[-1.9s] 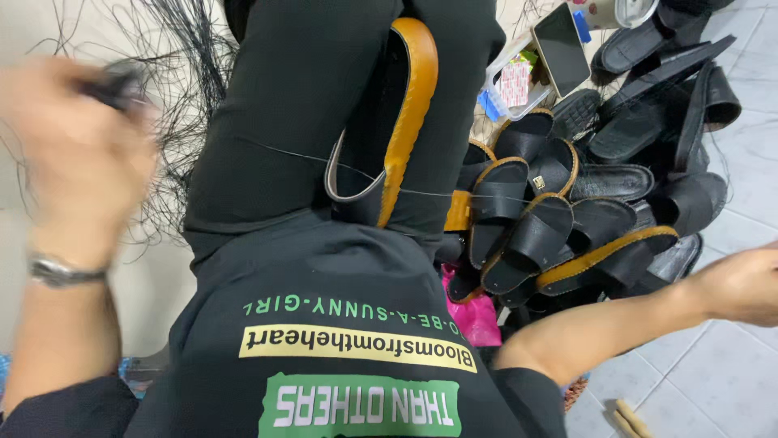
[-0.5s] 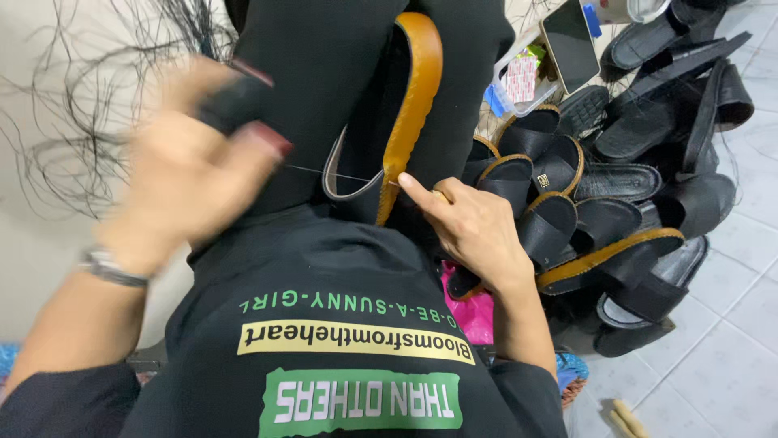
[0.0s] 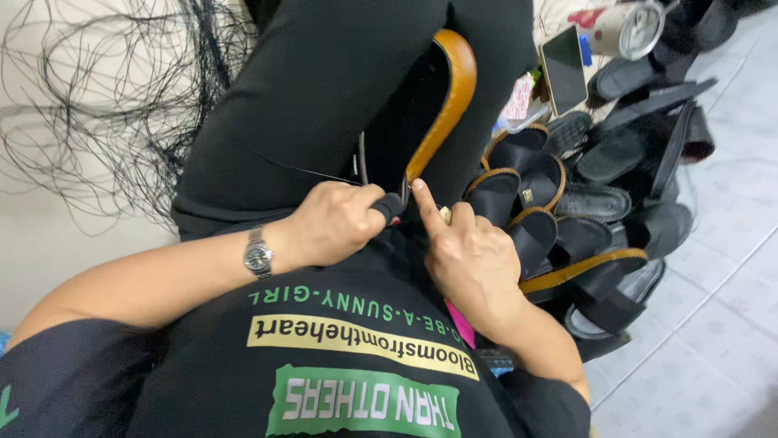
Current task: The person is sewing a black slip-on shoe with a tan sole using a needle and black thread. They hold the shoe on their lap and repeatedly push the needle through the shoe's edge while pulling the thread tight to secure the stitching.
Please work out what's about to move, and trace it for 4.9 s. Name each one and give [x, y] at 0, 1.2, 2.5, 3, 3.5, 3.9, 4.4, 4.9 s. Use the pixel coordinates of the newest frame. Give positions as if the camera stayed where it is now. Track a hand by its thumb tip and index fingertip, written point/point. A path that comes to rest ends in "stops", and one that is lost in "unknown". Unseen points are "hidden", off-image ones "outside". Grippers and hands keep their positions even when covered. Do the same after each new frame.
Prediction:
wooden-handled sewing needle (awl): [435, 207] [402, 186] [734, 305] [509, 210] [447, 221] [442, 199] [434, 198] [403, 182]
black sewing thread: [319, 174] hidden [431, 192] [439, 192] [419, 186] [327, 207] [284, 148] [287, 153]
left hand: [389, 215]/[365, 224] [374, 193]/[349, 193] [187, 101]/[169, 64] [355, 264]/[381, 248] [373, 210]/[360, 199] [300, 221]/[263, 225] [375, 219]/[338, 191] [379, 212]/[353, 209]
right hand: [449, 231]/[418, 186] [428, 215]/[417, 190] [743, 283]/[733, 288] [494, 171]/[490, 176] [429, 184]/[427, 196] [423, 191]/[420, 180] [436, 208]/[415, 181] [418, 212]/[412, 180]

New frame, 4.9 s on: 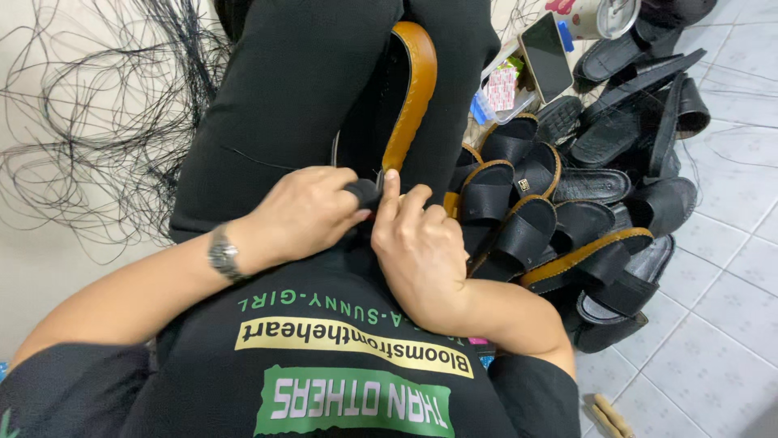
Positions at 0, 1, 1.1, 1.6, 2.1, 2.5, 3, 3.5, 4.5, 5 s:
wooden-handled sewing needle (awl): [382, 180] [469, 208] [439, 220] [413, 243] [422, 228] [430, 216] [443, 208] [414, 189] [396, 177] [378, 172]
black sewing thread: [267, 163] [419, 188] [407, 202] [351, 167] [420, 188] [351, 164] [400, 185] [303, 160] [284, 163] [276, 162]
left hand: [363, 213]/[339, 212] [354, 181]/[366, 159] [339, 158]/[349, 142] [307, 151]/[317, 134] [39, 70]/[39, 29] [278, 186]/[267, 158] [368, 192]/[318, 157] [157, 86]/[94, 139] [383, 217]/[354, 214] [331, 209]/[324, 205]
right hand: [399, 208]/[391, 177] [477, 240]/[483, 201] [459, 239]/[446, 222] [424, 232]/[408, 208] [774, 222]/[757, 260] [398, 206]/[406, 172] [416, 189]/[421, 195] [425, 198]/[411, 166] [423, 200]/[399, 175] [403, 203]/[385, 163]

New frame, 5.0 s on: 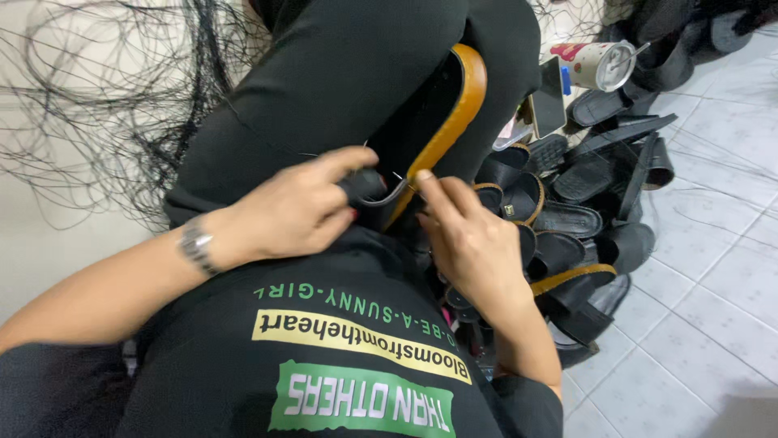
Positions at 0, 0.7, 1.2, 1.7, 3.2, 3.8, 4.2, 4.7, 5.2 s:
black slip-on sandal with tan sole: [428, 131] [432, 134] [431, 125] [422, 148] [429, 133] stops
wooden-handled sewing needle (awl): [406, 181] [410, 189] [421, 180] [436, 229] [693, 271] [444, 216] [669, 260] [633, 237] [430, 227]
black sewing thread: [304, 155] [372, 149] hidden hidden [415, 198] [426, 185] [429, 191] [435, 186] [384, 179]
left hand: [351, 210]/[344, 204] [380, 200]/[364, 199] [345, 131]/[344, 90] [453, 127]/[423, 106] unknown
right hand: [424, 214]/[416, 174] [436, 226]/[422, 195] [447, 225]/[430, 180] [446, 252]/[441, 208] [684, 258]/[671, 256] [464, 187]/[469, 183] [650, 243]/[672, 238] [637, 216]/[631, 215] [420, 194]/[424, 203]

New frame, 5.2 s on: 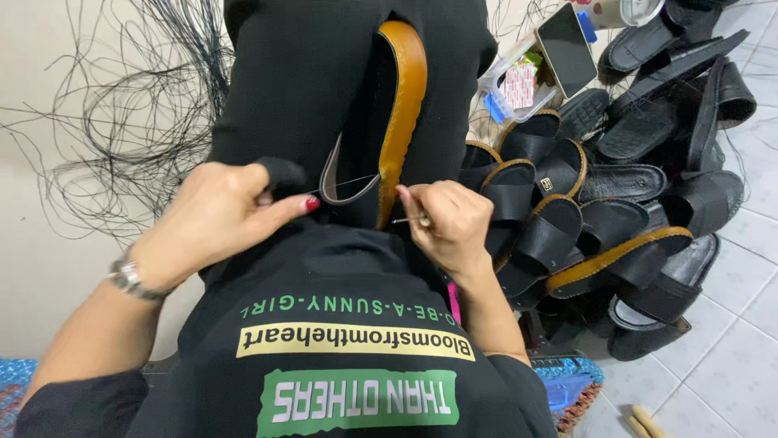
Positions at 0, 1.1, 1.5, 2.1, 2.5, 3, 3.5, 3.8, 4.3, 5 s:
black slip-on sandal with tan sole: [382, 124] [382, 124] [385, 120] [384, 121] [381, 129] [370, 108] [382, 123] stops
wooden-handled sewing needle (awl): [417, 220] [406, 197] [417, 193] [405, 199] [387, 189] [383, 178] [448, 218] [415, 197] [388, 185] [384, 176]
black sewing thread: [357, 180] [353, 172] [262, 171] [283, 170] [359, 187] [356, 172] [410, 185] [354, 172] [364, 173] [360, 183]
left hand: [309, 209]/[260, 211] [328, 196]/[311, 156] [367, 212]/[324, 214] [383, 211]/[352, 212] [326, 210]/[308, 212] [327, 191]/[347, 181] [334, 168]/[319, 174] [299, 165]/[309, 129] [326, 181]/[320, 195] [333, 204]/[351, 184]
right hand: [399, 188]/[406, 196] [426, 205]/[407, 175] [420, 204]/[386, 177] [411, 217]/[388, 178] [396, 213]/[393, 170] [392, 200]/[393, 183] [487, 241]/[459, 203] [427, 206]/[395, 175] [409, 211]/[392, 178] [408, 214]/[397, 184]

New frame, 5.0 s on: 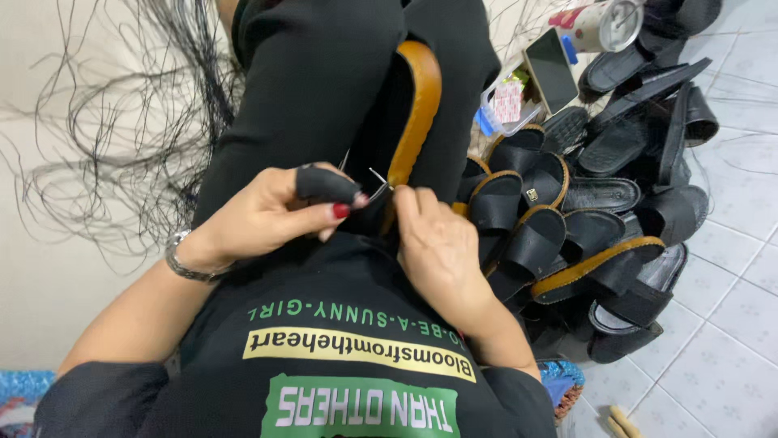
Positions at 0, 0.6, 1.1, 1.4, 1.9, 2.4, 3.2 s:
wooden-handled sewing needle (awl): [387, 184] [423, 218] [450, 241] [429, 231] [422, 207] [612, 214] [406, 182]
black sewing thread: [370, 189] [405, 196] [374, 181] [378, 184] [368, 171] [421, 184] [322, 132]
left hand: [343, 208]/[361, 190] [341, 177]/[354, 162] [341, 181]/[356, 164] [346, 180]/[357, 165] [344, 168]/[336, 166] [326, 187]/[323, 182] [263, 62]/[198, 109]
right hand: [409, 220]/[400, 191] [455, 239]/[438, 216] [417, 247]/[414, 247] [444, 225]/[433, 204] [422, 180]/[414, 166] [590, 182]/[602, 147] [424, 205]/[412, 169]

